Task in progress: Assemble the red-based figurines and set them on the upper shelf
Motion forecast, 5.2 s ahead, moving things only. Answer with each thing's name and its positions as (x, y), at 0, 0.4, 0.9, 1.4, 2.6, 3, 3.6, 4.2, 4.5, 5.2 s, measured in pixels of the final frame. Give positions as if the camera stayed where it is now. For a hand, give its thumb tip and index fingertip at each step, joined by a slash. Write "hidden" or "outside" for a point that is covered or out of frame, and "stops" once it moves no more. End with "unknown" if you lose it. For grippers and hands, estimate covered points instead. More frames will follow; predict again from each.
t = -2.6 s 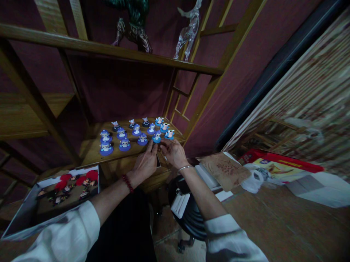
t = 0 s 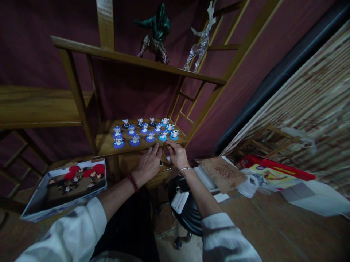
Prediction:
left hand: (156, 159)/(161, 149) (155, 159)/(159, 155) (160, 163)/(163, 159) (148, 164)/(152, 161) (100, 176)/(103, 176) (88, 181)/(89, 180) (92, 184)/(94, 180) (98, 181)/(100, 182) (98, 180)/(98, 183) (100, 177)/(100, 179)
right hand: (169, 147)/(164, 142) (169, 148)/(164, 142) (167, 154)/(165, 144) (154, 167)/(148, 159) (107, 188)/(103, 183) (101, 190)/(96, 185) (89, 196)/(87, 193) (95, 191)/(94, 193) (97, 192)/(95, 194) (101, 182)/(101, 175)

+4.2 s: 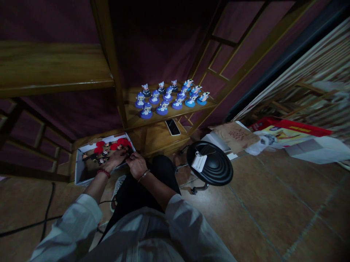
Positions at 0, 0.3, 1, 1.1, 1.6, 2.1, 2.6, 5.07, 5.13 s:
left hand: (127, 154)/(128, 155) (127, 152)/(127, 156) (128, 150)/(129, 152) (127, 151)/(128, 152) (126, 153)/(128, 150) (126, 153)/(127, 146) (125, 150)/(124, 146) (122, 153)/(123, 152) (122, 153)/(123, 152)
right hand: (128, 163)/(127, 164) (130, 163)/(129, 165) (131, 155)/(129, 148) (129, 155)/(128, 150) (126, 155)/(127, 150) (127, 154)/(127, 148) (125, 154)/(126, 147) (125, 154)/(126, 150) (125, 154)/(126, 150)

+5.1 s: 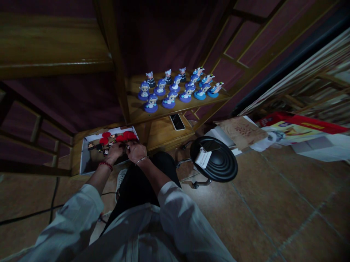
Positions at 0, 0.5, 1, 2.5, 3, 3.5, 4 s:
small dark-haired figurine: (127, 148) (128, 148) (128, 147) (128, 155) stops
left hand: (124, 148)/(125, 147) (110, 144)/(110, 142) (120, 145)/(119, 139) (122, 147)/(124, 146) (129, 148)/(134, 142) (125, 145)/(127, 142) (119, 142)/(119, 136)
right hand: (128, 150)/(128, 145) (128, 149)/(128, 146) (128, 149)/(129, 146) (128, 158)/(125, 155) stops

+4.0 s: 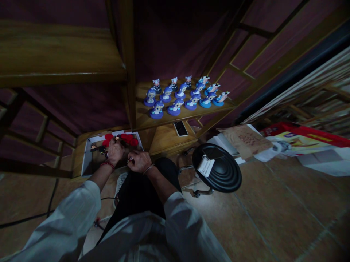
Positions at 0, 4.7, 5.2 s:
left hand: (122, 145)/(122, 139) (133, 147)/(133, 145) (132, 148)/(134, 141)

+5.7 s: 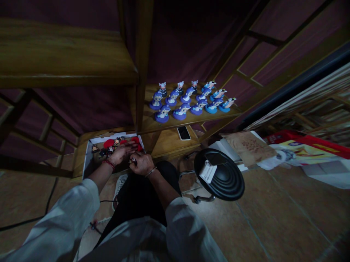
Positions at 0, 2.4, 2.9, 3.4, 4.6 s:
shallow white cardboard box: (113, 155) (113, 155) (113, 155) (113, 155) (111, 167)
left hand: (134, 147)/(136, 142) (134, 151)/(139, 141) (120, 150)/(122, 149) unknown

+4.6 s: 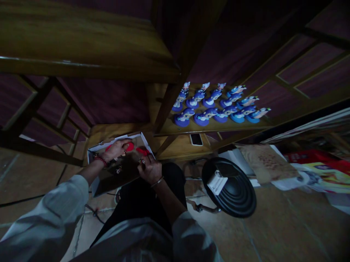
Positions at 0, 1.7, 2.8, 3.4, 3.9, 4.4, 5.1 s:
shallow white cardboard box: (120, 163) (125, 150) stops
small dark-haired figurine: (142, 164) (146, 149) (150, 150) (149, 151) (151, 153) (160, 165) (177, 184)
round black figurine base: hidden hidden hidden hidden (141, 149) (153, 157) (170, 178)
left hand: (129, 145)/(133, 143) (137, 153)/(143, 153) (153, 155)/(154, 151) (152, 157)/(153, 153) (141, 149)/(145, 148) (154, 159)/(155, 155) (169, 179)/(169, 173)
right hand: (141, 164)/(142, 160) (145, 150)/(147, 147) (147, 149)/(146, 147) (146, 149)/(145, 146) (148, 153)/(148, 147) (158, 166)/(159, 160) (176, 184)/(178, 176)

